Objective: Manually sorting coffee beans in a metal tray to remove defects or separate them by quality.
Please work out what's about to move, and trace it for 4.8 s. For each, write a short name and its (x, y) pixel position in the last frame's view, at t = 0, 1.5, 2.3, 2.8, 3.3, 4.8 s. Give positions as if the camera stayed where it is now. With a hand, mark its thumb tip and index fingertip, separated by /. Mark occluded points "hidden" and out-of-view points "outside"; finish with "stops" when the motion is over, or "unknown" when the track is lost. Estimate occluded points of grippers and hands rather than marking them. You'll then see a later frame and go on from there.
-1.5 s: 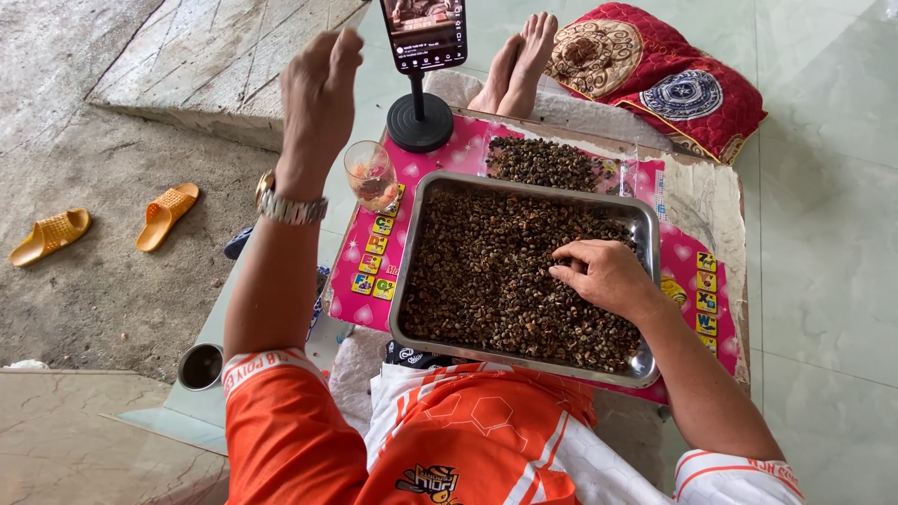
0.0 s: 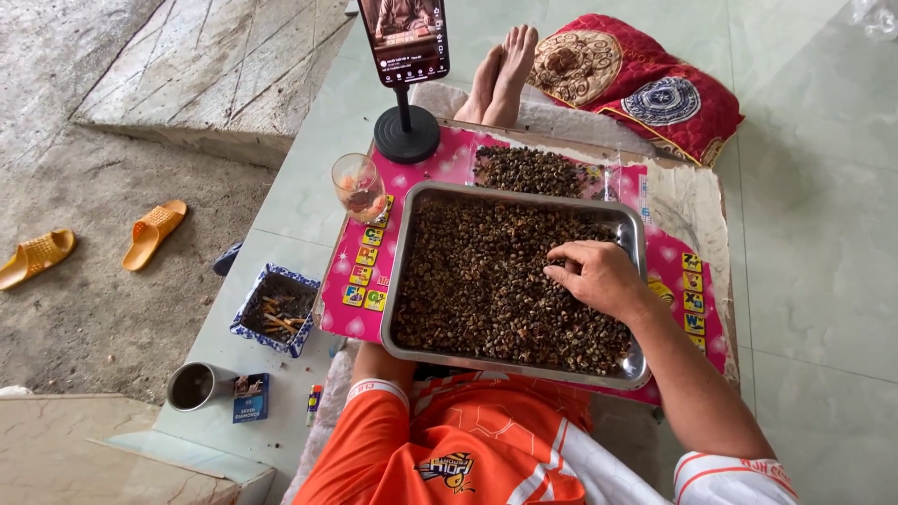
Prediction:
loose brown coffee beans: (508, 283) (508, 283) (520, 289) (526, 287) (522, 288) (518, 287)
left hand: (387, 339)/(391, 347) (422, 339)/(427, 331) (479, 287)/(479, 277) (509, 267)/(505, 267) (493, 267)/(505, 269) (509, 264)/(507, 264)
right hand: (549, 269)/(549, 259) (551, 269)/(550, 259) (537, 290)/(541, 268) (541, 278)/(537, 276) (561, 252)/(562, 261) (534, 273)/(538, 273)

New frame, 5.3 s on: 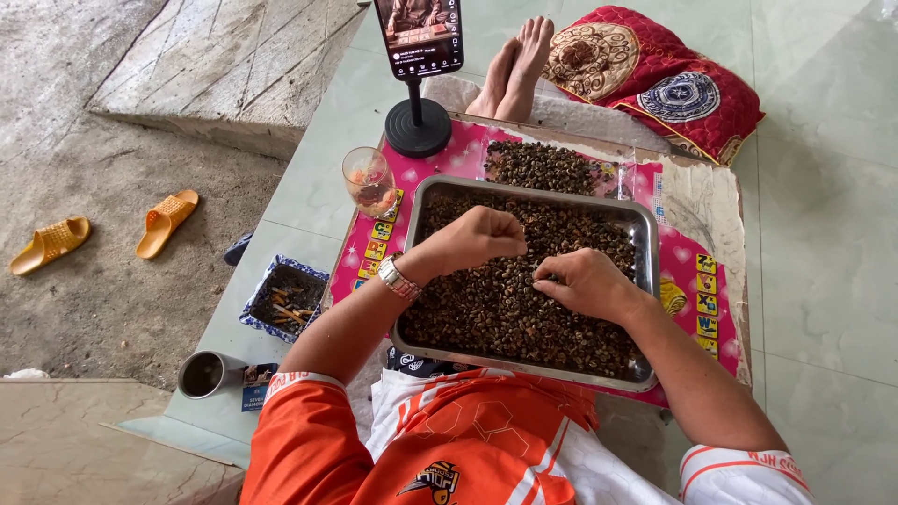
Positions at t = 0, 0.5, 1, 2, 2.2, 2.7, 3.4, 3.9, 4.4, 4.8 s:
left hand: (522, 244)/(522, 252) (515, 258)/(514, 248) (523, 268)/(515, 272) (514, 262)/(512, 262) (498, 235)/(499, 236) (505, 287)/(505, 278) (521, 227)/(503, 239) (517, 288)/(514, 283) (521, 281)/(525, 272) (513, 284)/(511, 282)
right hand: (540, 282)/(541, 280) (568, 268)/(558, 268) (537, 286)/(541, 282) (538, 277)/(541, 275) (569, 253)/(567, 255) (535, 297)/(532, 285) (567, 232)/(567, 250) (532, 295)/(531, 290) (536, 274)/(533, 269) (536, 295)/(534, 293)

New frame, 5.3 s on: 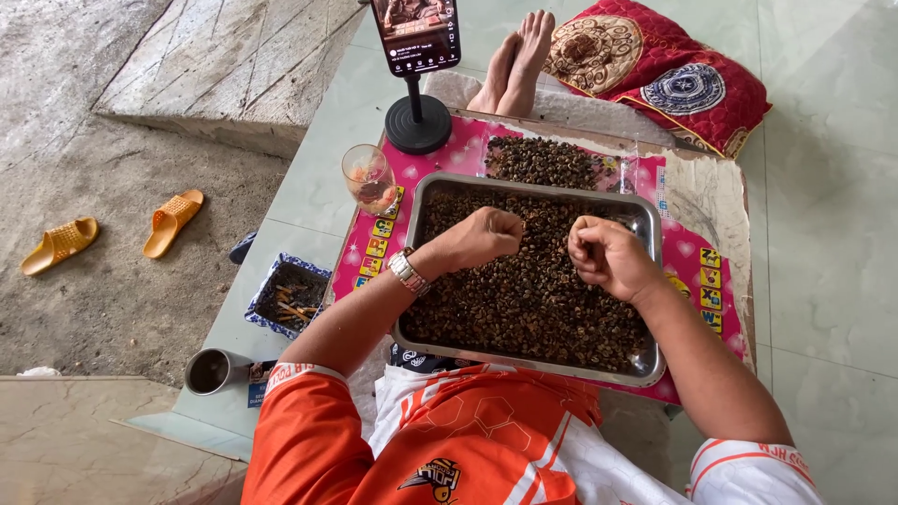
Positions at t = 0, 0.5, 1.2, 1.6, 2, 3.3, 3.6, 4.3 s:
left hand: (512, 245)/(512, 252) (538, 116)/(535, 129) (456, 313)/(477, 234) (461, 325)/(469, 261) (505, 281)/(526, 261) (510, 295)/(508, 287) (530, 263)/(529, 259) (519, 264)/(516, 256)
right hand: (581, 231)/(579, 242) (637, 97)/(603, 135) (577, 348)/(592, 265) (592, 342)/(588, 271) (553, 295)/(546, 254) (547, 293)/(549, 283) (560, 278)/(560, 274) (546, 280)/(544, 269)

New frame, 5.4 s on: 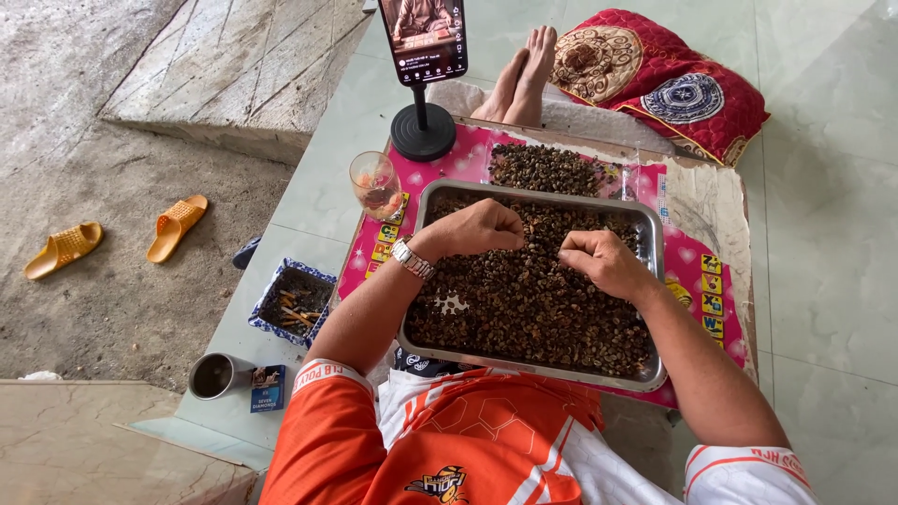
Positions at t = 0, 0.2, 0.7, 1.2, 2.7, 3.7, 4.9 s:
left hand: (519, 238)/(519, 248) (515, 248)/(511, 256) (517, 277)/(519, 269) (522, 270)/(516, 275) (543, 201)/(549, 184) (527, 187)/(515, 202) (540, 383)/(533, 379)
right hand: (561, 253)/(570, 271) (570, 256)/(567, 272) (546, 288)/(541, 268) (549, 292)/(550, 289) (564, 210)/(572, 194) (578, 209)/(585, 215) (614, 284)/(624, 289)

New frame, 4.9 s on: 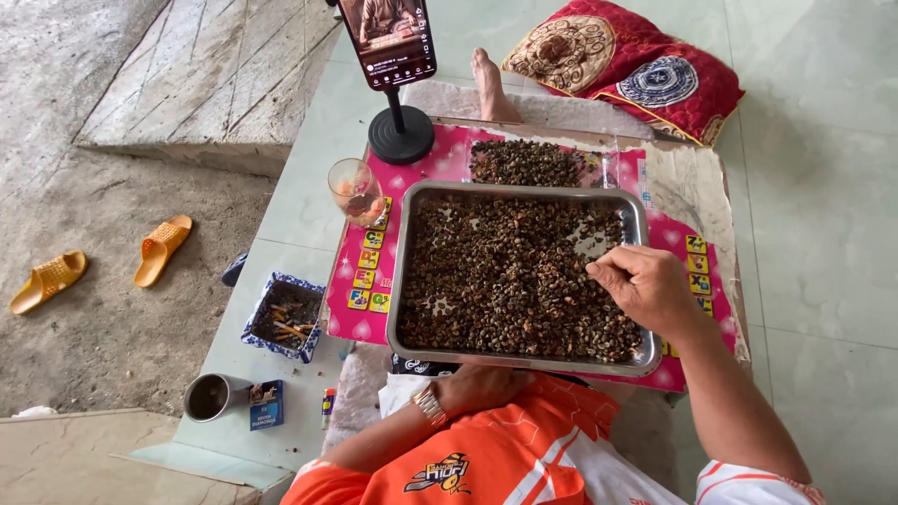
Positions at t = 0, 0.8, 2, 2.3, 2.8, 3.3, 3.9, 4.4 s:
left hand: (528, 375)/(522, 371) (539, 381)/(558, 355) (497, 257)/(490, 254) (506, 234)/(505, 234) (501, 252)/(500, 238) (504, 241)/(499, 247) (519, 89)/(508, 122) (490, 275)/(497, 256)
right hand: (589, 269)/(599, 273) (582, 254)/(591, 252) (538, 262)/(535, 255) (536, 248)/(533, 242) (527, 255)/(528, 247) (533, 255)/(534, 258) (575, 93)/(548, 112) (529, 278)/(536, 261)

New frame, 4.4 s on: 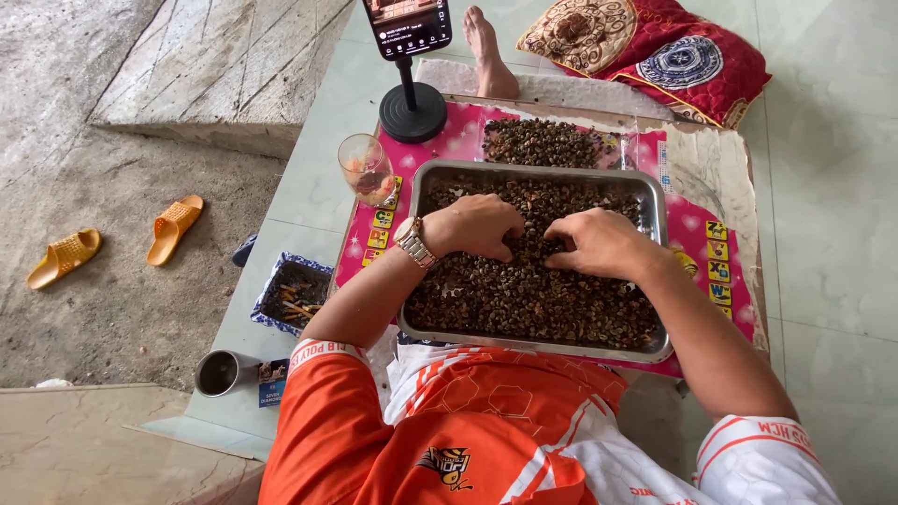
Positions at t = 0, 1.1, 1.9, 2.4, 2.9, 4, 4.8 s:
left hand: (506, 259)/(514, 240) (511, 251)/(510, 245) (506, 237)/(512, 227) (509, 263)/(510, 249) (524, 234)/(517, 230) (511, 245)/(508, 241) (525, 102)/(518, 119)
right hand: (547, 263)/(554, 247) (547, 254)/(544, 251) (545, 250)/(543, 233) (544, 263)/(547, 255) (553, 240)/(557, 245) (545, 258)/(548, 255) (627, 71)/(590, 116)

